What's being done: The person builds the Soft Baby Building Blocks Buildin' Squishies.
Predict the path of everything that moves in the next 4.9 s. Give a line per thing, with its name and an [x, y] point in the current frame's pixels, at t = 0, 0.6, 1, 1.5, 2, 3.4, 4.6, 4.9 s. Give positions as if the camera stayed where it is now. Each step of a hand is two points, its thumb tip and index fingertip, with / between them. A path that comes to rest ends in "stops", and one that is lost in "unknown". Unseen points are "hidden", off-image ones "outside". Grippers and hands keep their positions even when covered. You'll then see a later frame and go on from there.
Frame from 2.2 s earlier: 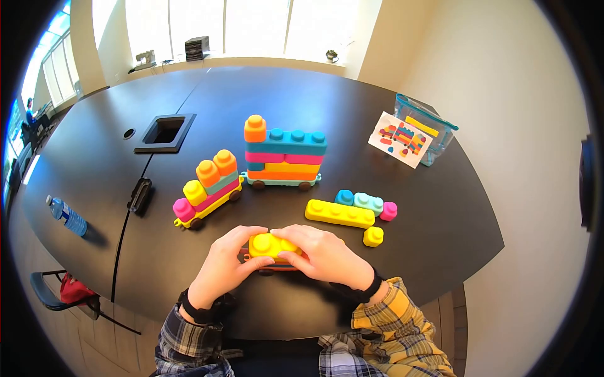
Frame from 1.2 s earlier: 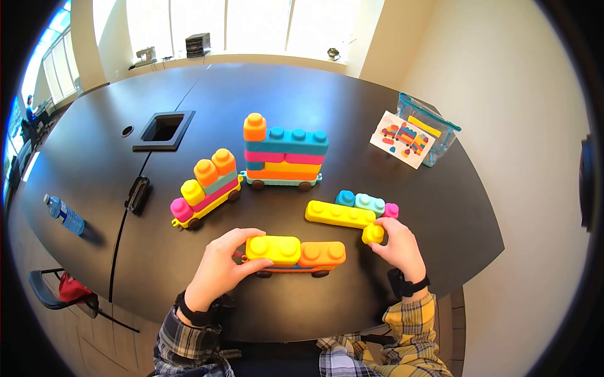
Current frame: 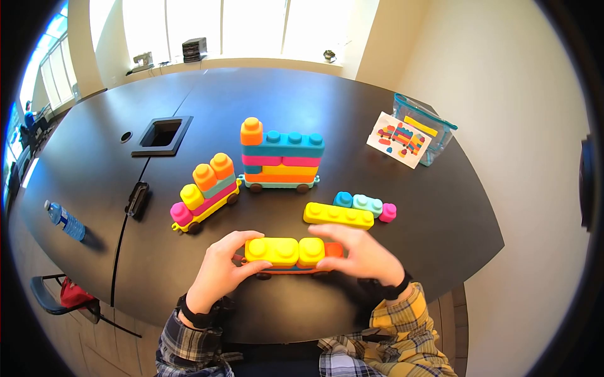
blue single-stud block: [343, 200] [342, 195] [344, 238] [338, 248] [336, 249] [337, 261] stops
long yellow four-stud block: [338, 217] [338, 217] [338, 217] [338, 217] [338, 217] [300, 237] [300, 243] [300, 244]
left hand: [266, 262]/[261, 232] [267, 263]/[260, 233] [266, 262]/[261, 232] [267, 262]/[262, 232] [266, 262]/[261, 232] [255, 247]/[247, 198] [262, 252]/[259, 227] [261, 252]/[259, 227]
right hand: [319, 254]/[316, 222] [343, 198]/[348, 188] [350, 240]/[348, 220] [329, 258]/[327, 232] [327, 258]/[326, 233] [330, 250]/[327, 219] [337, 247]/[336, 226] [341, 248]/[338, 224]

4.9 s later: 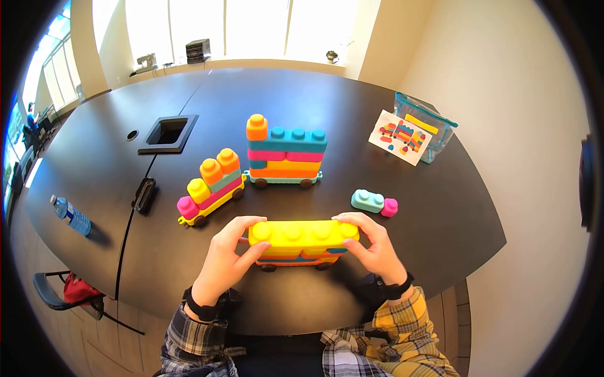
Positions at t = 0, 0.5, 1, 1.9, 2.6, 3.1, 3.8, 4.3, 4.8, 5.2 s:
toy block train car with orange wheeled base: [297, 254] [298, 254] [301, 254] [296, 252] [299, 253] [301, 254] [303, 252] [311, 249] [365, 198] [361, 194]
yellow single-stud block: [314, 252] [314, 252] [314, 252] [314, 252] [314, 252] [314, 252] [314, 252] [352, 222] [374, 203] [368, 198]
blue single-stud block: [336, 251] [336, 251] [336, 251] [336, 251] [336, 251] [336, 251] [336, 251] [349, 247] [389, 214] [383, 209]
long yellow four-stud block: [303, 234] [304, 232] [306, 232] [300, 234] [306, 236] [306, 236] [307, 237] [316, 235] [369, 186] [364, 181]
mint two-stud block: [367, 201] [366, 201] [349, 187] [310, 226] [311, 225] [311, 225] [311, 225] [325, 224] [382, 174] [375, 167]
pink single-stud block: [390, 207] [390, 207] [390, 207] [390, 207] [388, 207] [384, 194] [354, 223] [367, 224] [408, 196] [400, 189]
left hand: [266, 241]/[263, 217] [266, 241]/[265, 216] [270, 239]/[267, 215] [270, 240]/[267, 216] [270, 239]/[267, 215] [270, 239]/[267, 214] [269, 240]/[266, 213] [276, 243]/[273, 219] [335, 179]/[339, 165] [331, 178]/[335, 158]
right hand: [343, 238]/[339, 215] [367, 208]/[364, 186] [348, 202]/[352, 166] [311, 239]/[305, 209] [383, 200]/[388, 178] [380, 203]/[389, 180] [347, 241]/[346, 204] [339, 258]/[334, 225] [374, 225]/[379, 210] [370, 221]/[376, 208]

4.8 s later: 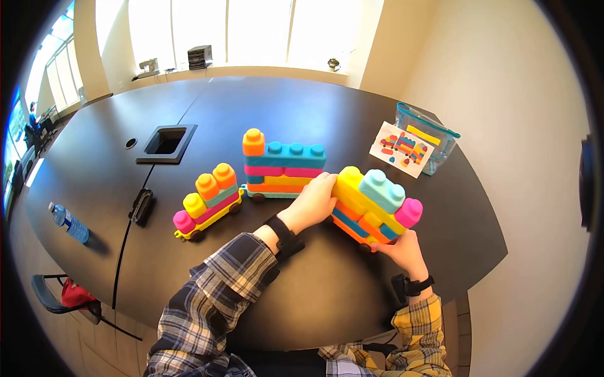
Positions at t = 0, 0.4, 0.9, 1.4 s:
left hand: [334, 195]/[338, 180] [330, 194]/[334, 173] [240, 255]/[237, 244] [88, 285]/[101, 296]
right hand: [373, 242]/[379, 226] [369, 238]/[376, 224] [404, 251]/[412, 238] [497, 296]/[481, 299]

